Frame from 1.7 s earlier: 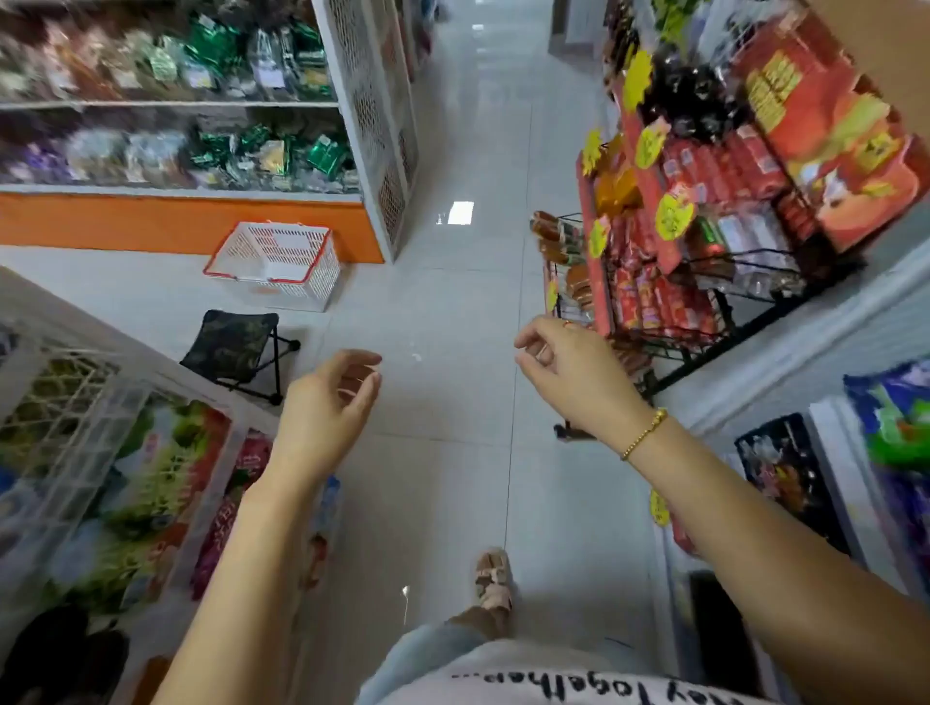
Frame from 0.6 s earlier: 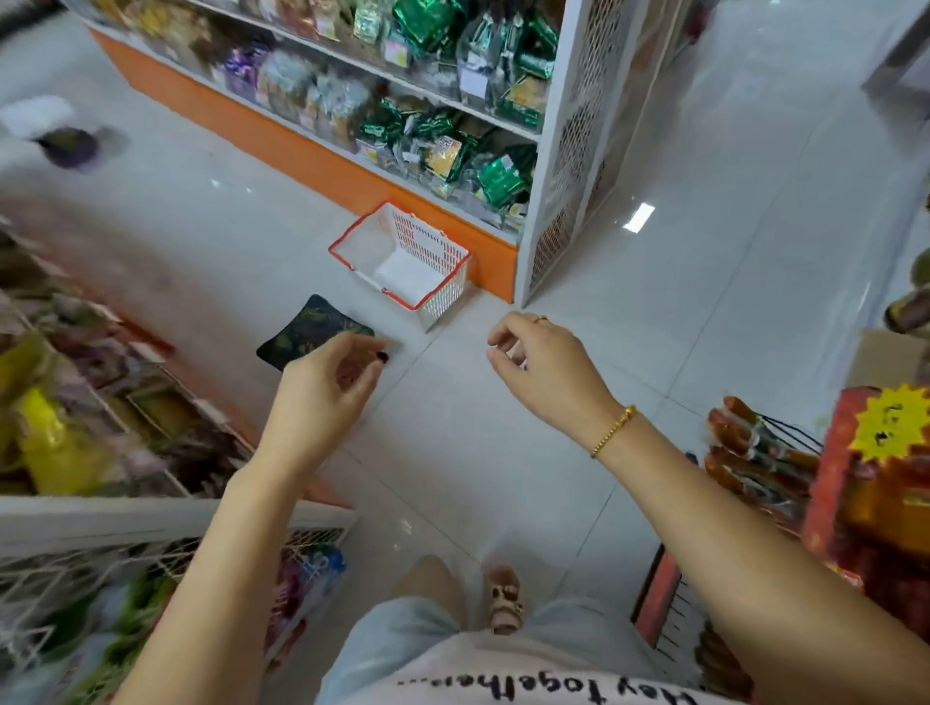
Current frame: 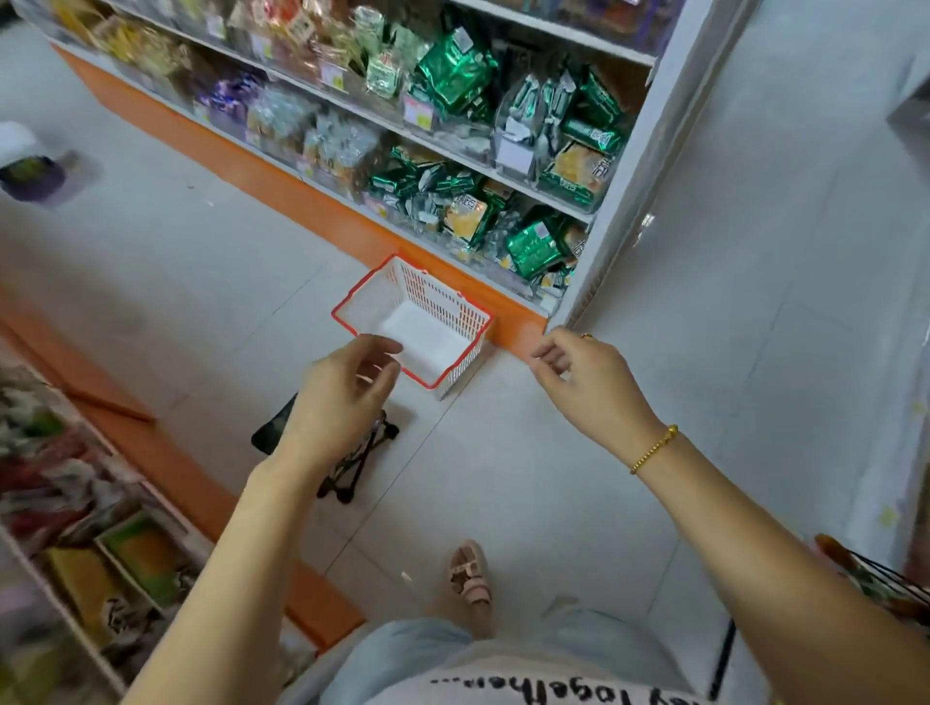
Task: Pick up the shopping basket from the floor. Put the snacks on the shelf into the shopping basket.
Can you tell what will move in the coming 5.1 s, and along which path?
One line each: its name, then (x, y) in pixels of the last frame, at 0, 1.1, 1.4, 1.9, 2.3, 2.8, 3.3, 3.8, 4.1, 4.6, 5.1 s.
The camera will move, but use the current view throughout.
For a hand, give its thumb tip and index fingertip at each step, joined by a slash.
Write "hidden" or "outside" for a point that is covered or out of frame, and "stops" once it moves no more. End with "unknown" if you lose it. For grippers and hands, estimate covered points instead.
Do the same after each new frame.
green biscuit pack: hidden hidden hidden hidden (449, 179) (449, 179) (449, 179) (465, 180) (455, 173) (373, 204) (359, 279)
green biscuit pack: (465, 218) (465, 218) (465, 218) (465, 218) (465, 218) (465, 218) (465, 218) (462, 217) (454, 212) (459, 221) (399, 279)
left hand: (394, 363)/(402, 352) (411, 139)/(410, 138) (399, 137)/(399, 137) (372, 142)/(376, 142) (395, 192)/(388, 187) (426, 254)/(443, 235) (440, 237)/(450, 225) (451, 196)/(454, 169) (439, 177)/(444, 160) (371, 215)/(371, 218) (366, 264)/(361, 263)
right hand: (536, 362)/(535, 358) (461, 173)/(463, 174) (458, 167)/(461, 171) (424, 172)/(431, 174) (443, 210)/(446, 213) (456, 251)/(465, 241) (458, 246)/(467, 243) (457, 223)/(480, 229) (451, 213)/(460, 225) (461, 223)/(470, 238) (395, 274)/(417, 266)

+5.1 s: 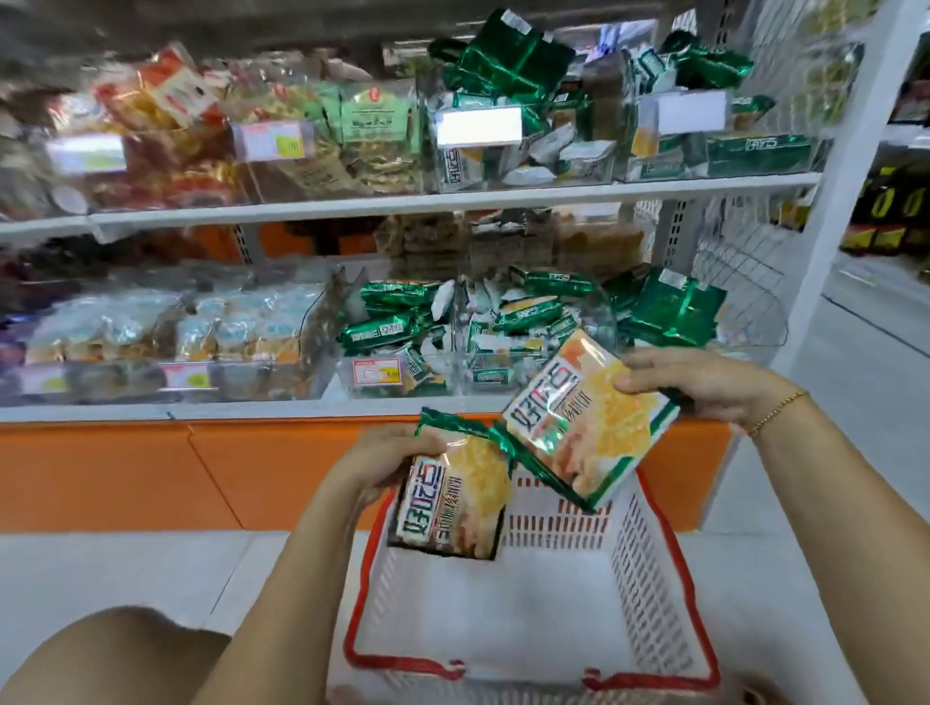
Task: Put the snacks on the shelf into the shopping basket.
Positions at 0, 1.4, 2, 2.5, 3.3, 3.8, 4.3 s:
white shopping basket with red rim: (530, 581) (530, 581) (538, 580) (542, 578) (535, 543) stops
green biscuit pack: (453, 491) (463, 540) (480, 587) (451, 602) (437, 557) (437, 557) hidden
green biscuit pack: (589, 419) (522, 521) (482, 554) (453, 564) stops
green biscuit pack: (381, 333) (381, 333) (381, 333) (381, 333) (381, 333) (397, 324) (327, 301)
left hand: (443, 455)/(436, 455) (454, 475)/(458, 496) (401, 519)/(388, 516) (382, 513)/(386, 519) (375, 328)/(371, 339) (374, 339)/(370, 312) (315, 327)/(304, 300)
right hand: (609, 393)/(590, 382) (541, 495)/(528, 506) (505, 547)/(496, 560) (475, 555)/(476, 570) (467, 345)/(483, 364) (399, 289)/(413, 271) (406, 313)/(402, 287)

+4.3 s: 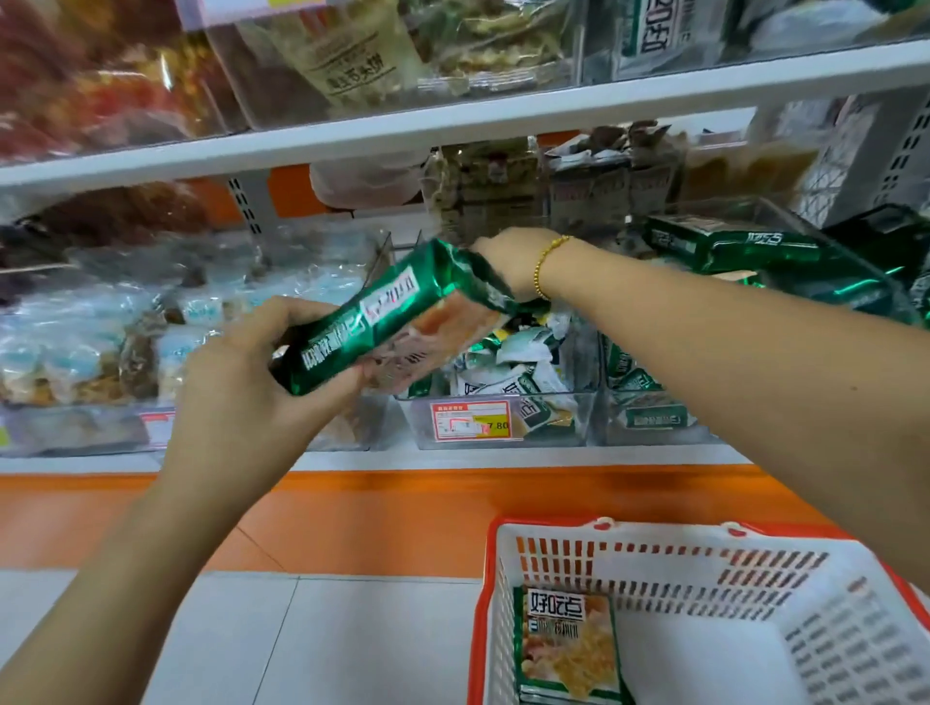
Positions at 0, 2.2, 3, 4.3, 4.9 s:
white shopping basket with red rim: (690, 625) outside outside (710, 641) (710, 641)
green biscuit pack: (395, 320) outside (573, 677) hidden hidden
green biscuit pack: hidden (636, 618) (560, 605) (578, 620) (578, 620)
green biscuit pack: hidden (490, 307) (490, 307) (457, 298) (439, 282)
left hand: (376, 371)/(351, 323) (521, 639)/(505, 652) (500, 655)/(495, 643) (444, 381)/(444, 381) (422, 355)/(445, 364)
right hand: (497, 303)/(486, 259) (708, 678)/(673, 665) (586, 639)/(589, 604) (493, 289)/(476, 278) (496, 272)/(466, 255)

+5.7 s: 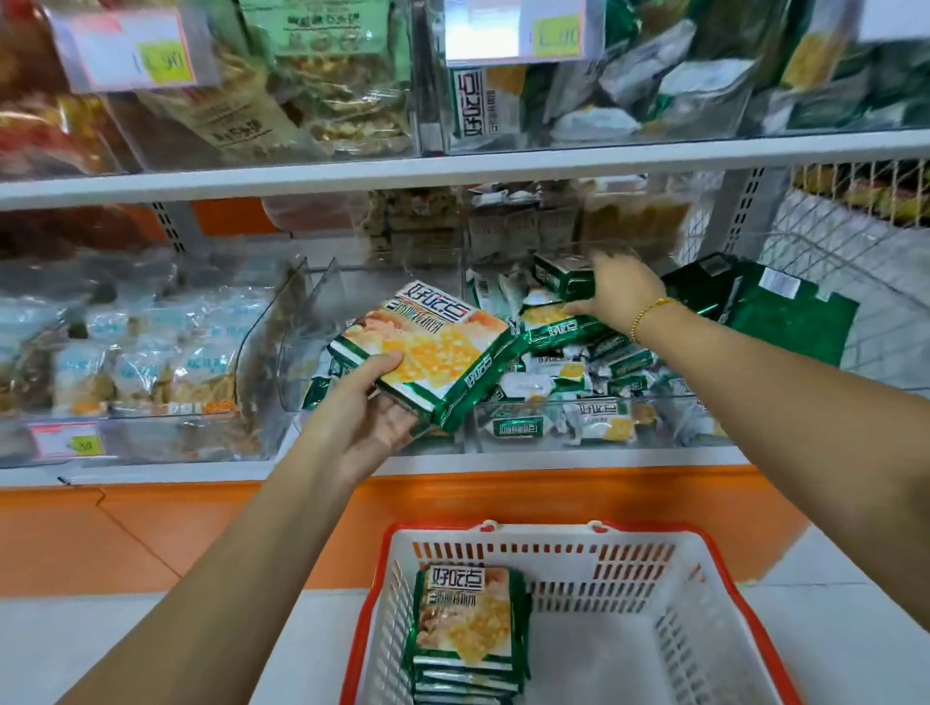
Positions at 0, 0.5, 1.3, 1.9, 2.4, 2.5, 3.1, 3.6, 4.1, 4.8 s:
green biscuit pack: (429, 352) (466, 378) (501, 668) outside (469, 649) (464, 634) (456, 645) (449, 653) (459, 646) (468, 657)
green biscuit pack: (570, 275) (538, 252) (532, 559) (536, 621) (471, 584) (469, 583) (449, 584) (442, 592) (453, 590) (472, 593)
left hand: (408, 359)/(416, 360) (433, 373)/(450, 369) (484, 631)/(495, 601) (504, 703)/(518, 635) (476, 673)/(477, 663) (476, 667)/(474, 656) (451, 633)/(455, 619) (467, 613)/(461, 607) (464, 623)/(465, 613) (443, 630)/(442, 624)
right hand: (563, 308)/(598, 257) (574, 290)/(573, 233) (637, 561)/(602, 522) (581, 653)/(571, 565) (542, 586)/(519, 592) (508, 562)/(503, 584) (479, 575)/(470, 581) (479, 571)/(479, 596) (455, 596)/(483, 577) (477, 584)/(478, 600)

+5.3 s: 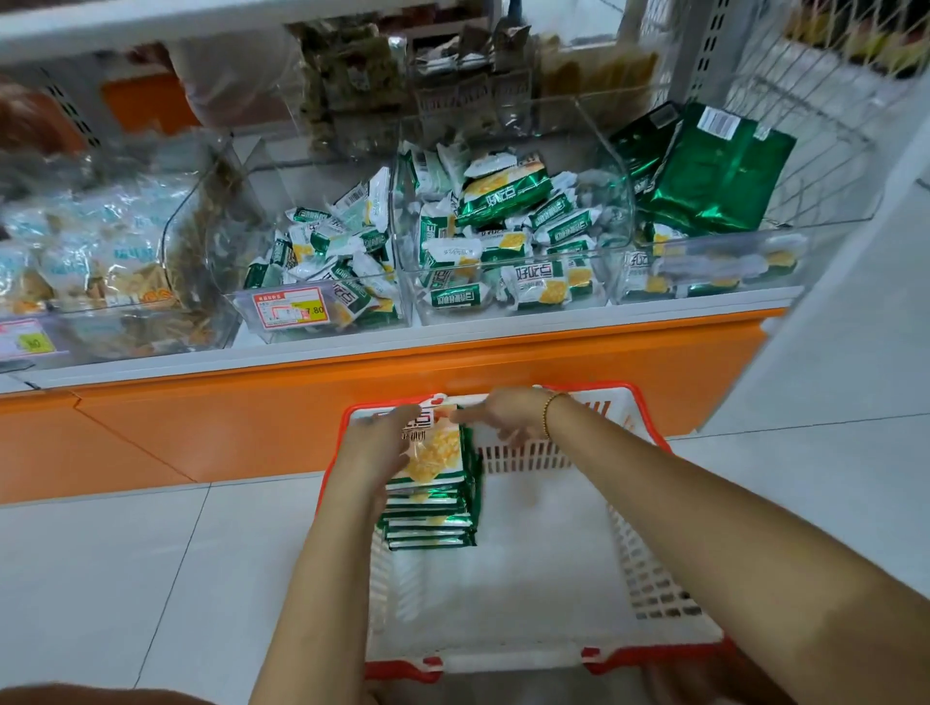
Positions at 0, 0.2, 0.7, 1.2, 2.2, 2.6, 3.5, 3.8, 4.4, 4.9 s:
green biscuit pack: (430, 448) (402, 441) stops
green biscuit pack: (721, 170) (721, 170) (716, 174) (667, 123) (526, 203) (576, 257) (448, 502) (455, 519) (574, 557) (506, 605)
green biscuit pack: (647, 142) (647, 142) (647, 142) (651, 142) (661, 141) (683, 87) (479, 412) (458, 433) (563, 500) (496, 558)
left hand: (415, 406)/(418, 409) (481, 270)/(474, 306) (593, 276)/(584, 234) (544, 166)/(607, 211) (489, 195)/(506, 181) (507, 241)/(551, 251) (426, 475)/(437, 421) (430, 496)/(439, 436) (395, 486)/(391, 462) (400, 478)/(392, 454)
right hand: (441, 411)/(466, 421) (532, 290)/(567, 316) (694, 184)/(725, 193) (760, 111)/(731, 74) (652, 139)/(671, 141) (721, 123)/(719, 45) (531, 408)/(506, 406) (493, 441)/(499, 408) (574, 498)/(586, 488) (513, 555)/(528, 565)

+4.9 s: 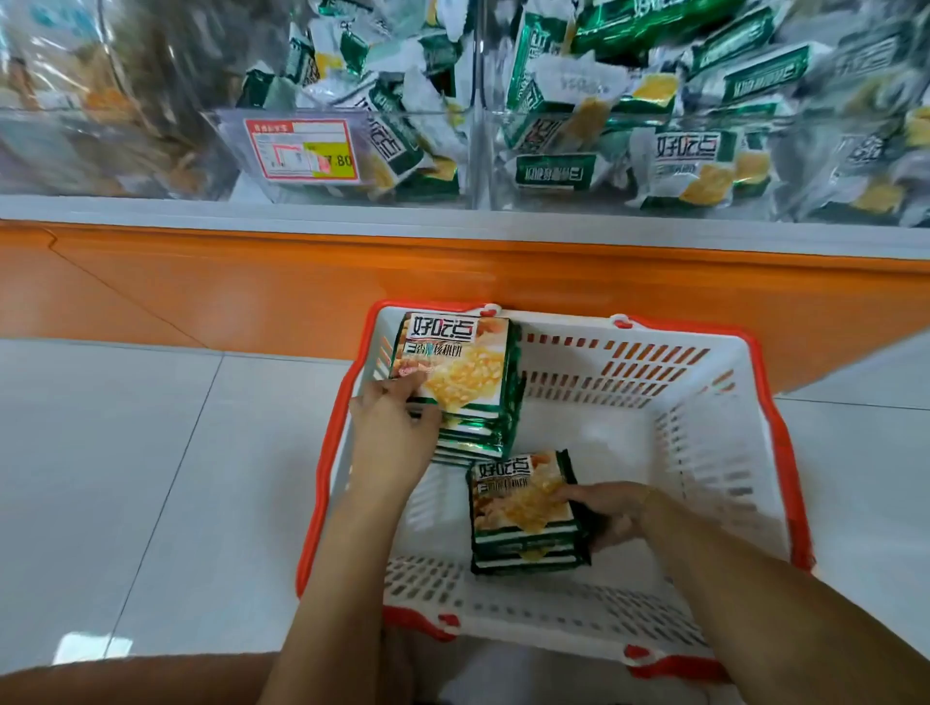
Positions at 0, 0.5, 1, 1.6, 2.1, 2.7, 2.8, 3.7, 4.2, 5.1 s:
green biscuit pack: (527, 554) (484, 560) (421, 565) hidden hidden hidden hidden hidden hidden hidden
green biscuit pack: (523, 501) (483, 510) (441, 500) stops
green biscuit pack: outside outside outside outside outside outside outside (315, 71) (377, 127) (467, 476)
green biscuit pack: (654, 22) (654, 22) (654, 22) (654, 22) (654, 22) (654, 22) (654, 22) outside outside (523, 354)
left hand: (430, 405)/(422, 373) (426, 404)/(424, 373) (429, 408)/(422, 380) (741, 135)/(734, 91) (740, 114)/(741, 96) outside/(814, 1) outside (215, 53)/(246, 61) (275, 106)/(312, 111) (427, 469)/(426, 442)
right hand: (544, 504)/(555, 511) (490, 541)/(497, 525) (482, 499)/(492, 499) outside outside outside outside outside outside (626, 321)/(589, 331)

